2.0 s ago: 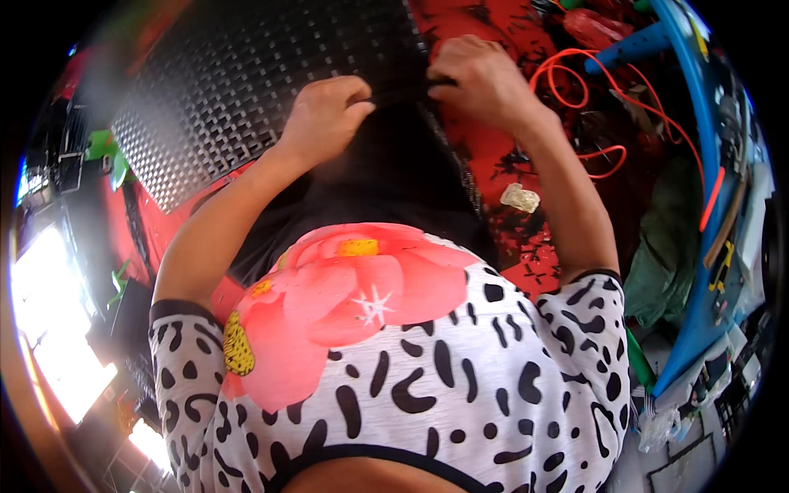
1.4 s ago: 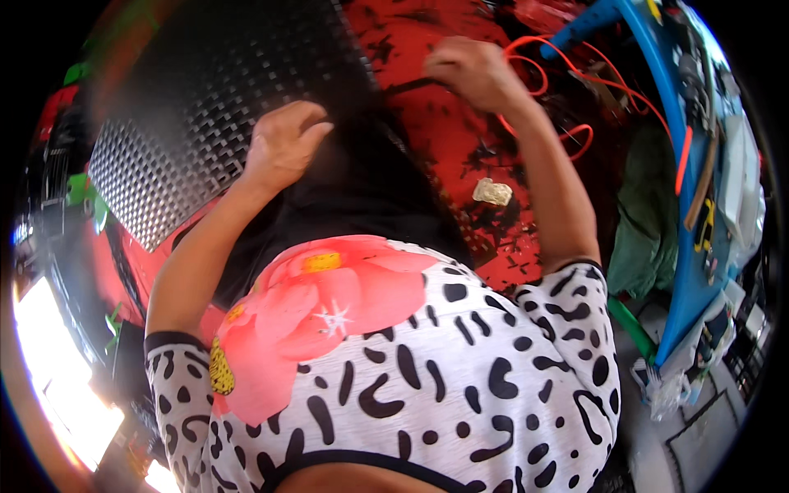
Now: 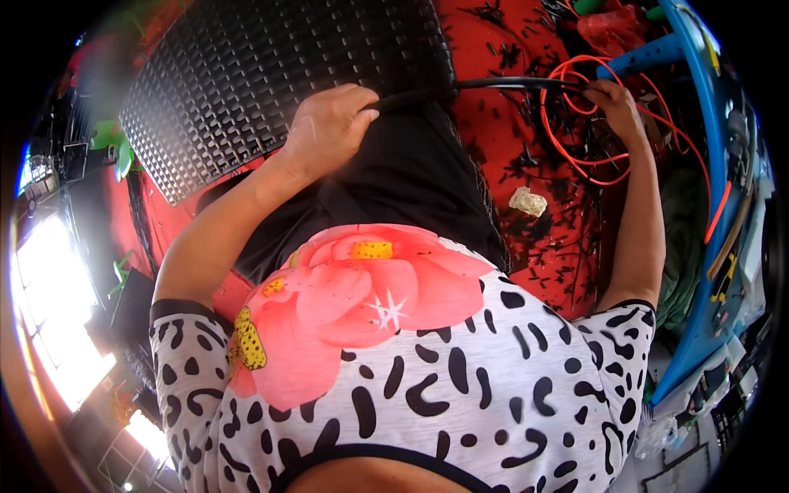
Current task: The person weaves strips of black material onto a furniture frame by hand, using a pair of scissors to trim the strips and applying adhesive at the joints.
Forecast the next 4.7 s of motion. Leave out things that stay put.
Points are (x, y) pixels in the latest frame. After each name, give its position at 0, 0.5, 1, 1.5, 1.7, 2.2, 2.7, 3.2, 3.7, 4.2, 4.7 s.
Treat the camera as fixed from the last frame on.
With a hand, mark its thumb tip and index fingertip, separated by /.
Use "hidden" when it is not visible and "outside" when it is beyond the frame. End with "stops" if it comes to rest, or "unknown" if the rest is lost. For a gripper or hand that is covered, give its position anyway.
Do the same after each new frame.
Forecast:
black woven furniture frame: (284, 74) (278, 74) (287, 67) (289, 66) (285, 74) (186, 119) (184, 77) (190, 43) (172, 3) (161, 7) (149, 12)
black plastic weaving strip: (512, 83) (461, 87) (499, 87) (455, 95) (446, 107) (328, 117) (332, 14) outside outside stops
left hand: (372, 107)/(372, 96) (375, 97)/(370, 94) (380, 107)/(373, 100) (381, 107)/(386, 89) (423, 107)/(452, 64) (309, 162)/(316, 94) (332, 70)/(321, 9) (329, 42)/outside outside (285, 14)/outside (264, 9)/outside
right hand: (588, 90)/(589, 87) (465, 102)/(449, 77) (610, 85)/(616, 90) (460, 103)/(463, 102) (448, 116)/(457, 119) (343, 125)/(346, 108) (342, 21)/(348, 12) outside outside outside outside

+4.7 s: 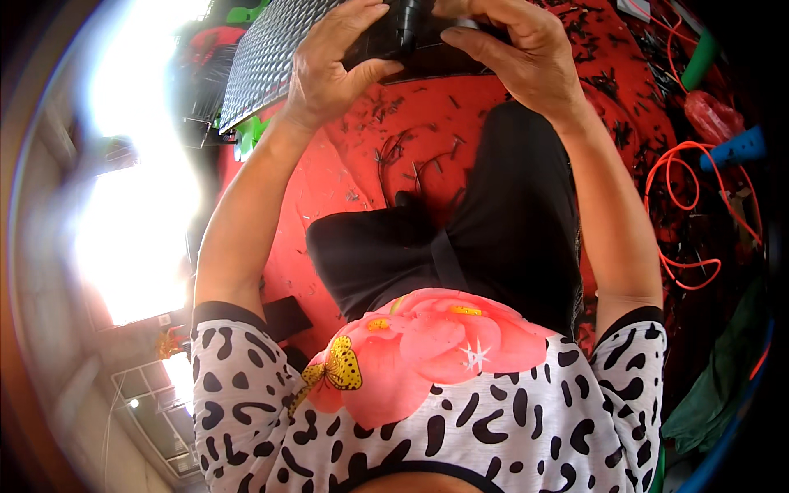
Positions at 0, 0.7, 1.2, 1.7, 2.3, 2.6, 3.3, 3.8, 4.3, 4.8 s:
black woven furniture frame: (290, 43) outside outside outside outside (296, 16) (243, 142) (333, 177) (335, 185) (305, 196)
black plastic weaving strip: (454, 25) outside outside outside outside (289, 24) (206, 176) (290, 188) (307, 240) (296, 247)
left hand: (401, 66)/(380, 8) outside outside outside outside (349, 114)/(325, 53) (291, 210)/(224, 206) (348, 228)/(307, 210) (304, 243)/(296, 237) (282, 251)/(290, 244)
right hand: (447, 29)/(446, 7) outside outside unknown

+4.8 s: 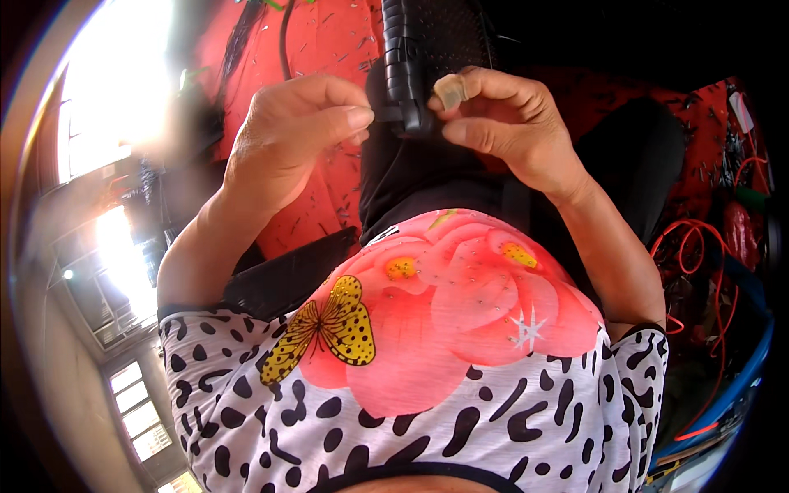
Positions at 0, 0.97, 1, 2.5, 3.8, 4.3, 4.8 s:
black woven furniture frame: (450, 49) (437, 46) (433, 45) (466, 21) (497, 23) (496, 20) (497, 27)
black plastic weaving strip: (385, 115) (380, 113) (378, 113) (421, 114) (460, 111) (463, 107) (444, 103)
left hand: (356, 112)/(371, 105) (367, 102)/(367, 109) (364, 103)/(364, 111) (398, 111)/(411, 121) (435, 108)/(444, 125) (440, 103)/(444, 119) (428, 95)/(432, 112)
right hand: (450, 124)/(458, 113) (417, 132)/(414, 103) (416, 132)/(413, 104) (457, 115)/(456, 56) (491, 94)/(489, 74) (483, 92)/(485, 70) (545, 110)/(538, 95)

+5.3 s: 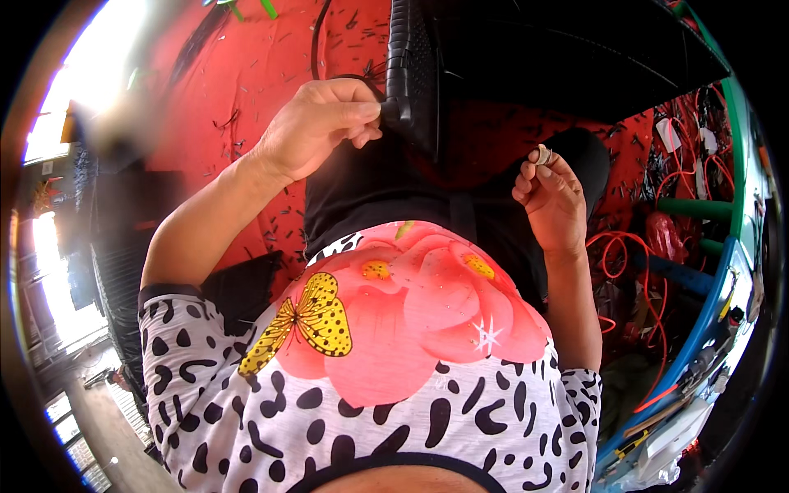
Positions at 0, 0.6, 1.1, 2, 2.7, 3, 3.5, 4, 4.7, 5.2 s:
black woven furniture frame: (475, 55) (451, 69) (437, 60) (433, 73) (429, 67) (433, 62) (427, 59) stops
black plastic weaving strip: (387, 111) (366, 106) (368, 108) (382, 123) (387, 118) (396, 115) (382, 113) (389, 115) (374, 115) (378, 119)
left hand: (373, 101)/(365, 118) (343, 99)/(359, 96) (351, 98)/(355, 106) (372, 111)/(366, 120) (376, 107)/(371, 113) (381, 105)/(376, 114) (364, 108)/(371, 111) (370, 110)/(370, 118) (340, 113)/(341, 116) (352, 119)/(348, 124)
right hand: (543, 163)/(538, 154) (493, 157)/(493, 152) (411, 116)/(414, 126) (403, 121)/(408, 134) (407, 128)/(411, 106) (419, 123)/(416, 101) (424, 115)/(419, 100) (425, 115)/(418, 101) (424, 117)/(423, 101) (432, 113)/(418, 95)

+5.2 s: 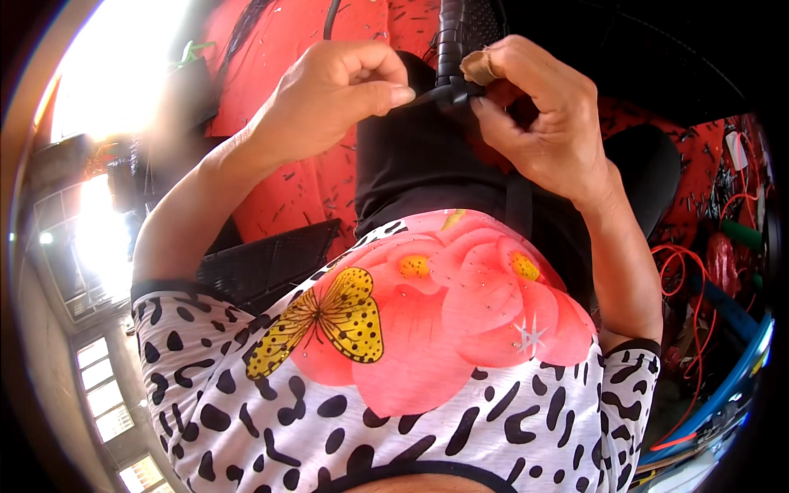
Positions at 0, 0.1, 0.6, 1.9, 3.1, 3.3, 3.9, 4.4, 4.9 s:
black woven furniture frame: (483, 25) (482, 26) (507, 33) (507, 33) (507, 33) (507, 33) (507, 33) (507, 33) (496, 29)
black plastic weaving strip: (432, 95) (434, 95) (491, 92) (503, 93) (603, 112) (606, 135) (493, 85) (558, 19) (511, 97)
left hand: (402, 93)/(399, 98) (404, 86)/(401, 84) (411, 73)/(418, 53) (395, 48)/(412, 37) (410, 71)/(422, 59) (420, 80)/(428, 71) (418, 71)/(421, 57) (406, 62)/(426, 38) (411, 88)/(425, 51)
right hand: (493, 92)/(476, 70) (499, 90)/(484, 71) (503, 108)/(502, 72) (503, 97)/(498, 44) (664, 109)/(657, 22) unknown

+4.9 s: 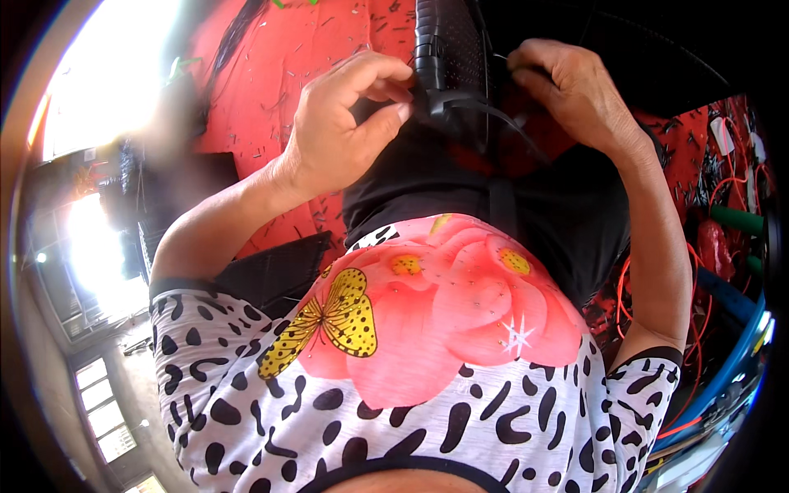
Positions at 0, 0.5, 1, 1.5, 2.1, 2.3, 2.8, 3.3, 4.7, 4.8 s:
black woven furniture frame: (469, 49) (478, 47) (492, 58) (501, 73) (472, 59) (521, 44) (545, 42) (508, 45) (633, 25) (635, 25)
black plastic weaving strip: (487, 108) (455, 118) (457, 128) (466, 134) (430, 130) (421, 108) (358, 74) (421, 111) hidden hidden
left hand: (396, 106)/(407, 72) (403, 112)/(415, 73) (431, 125)/(449, 73) (448, 155)/(456, 89) (410, 134)/(404, 61) (401, 117)/(417, 68) (340, 78)/(357, 57) (318, 76)/(323, 63) (469, 5)/(492, 5) outside
right hand: (520, 65)/(514, 52) (474, 122)/(469, 111) (465, 130)/(476, 140) (475, 141)/(483, 157) (447, 129)/(457, 153) (440, 111)/(446, 131) (376, 91)/(391, 87) (618, 254)/(620, 254) (536, 332)/(534, 337) (536, 341)/(534, 345)

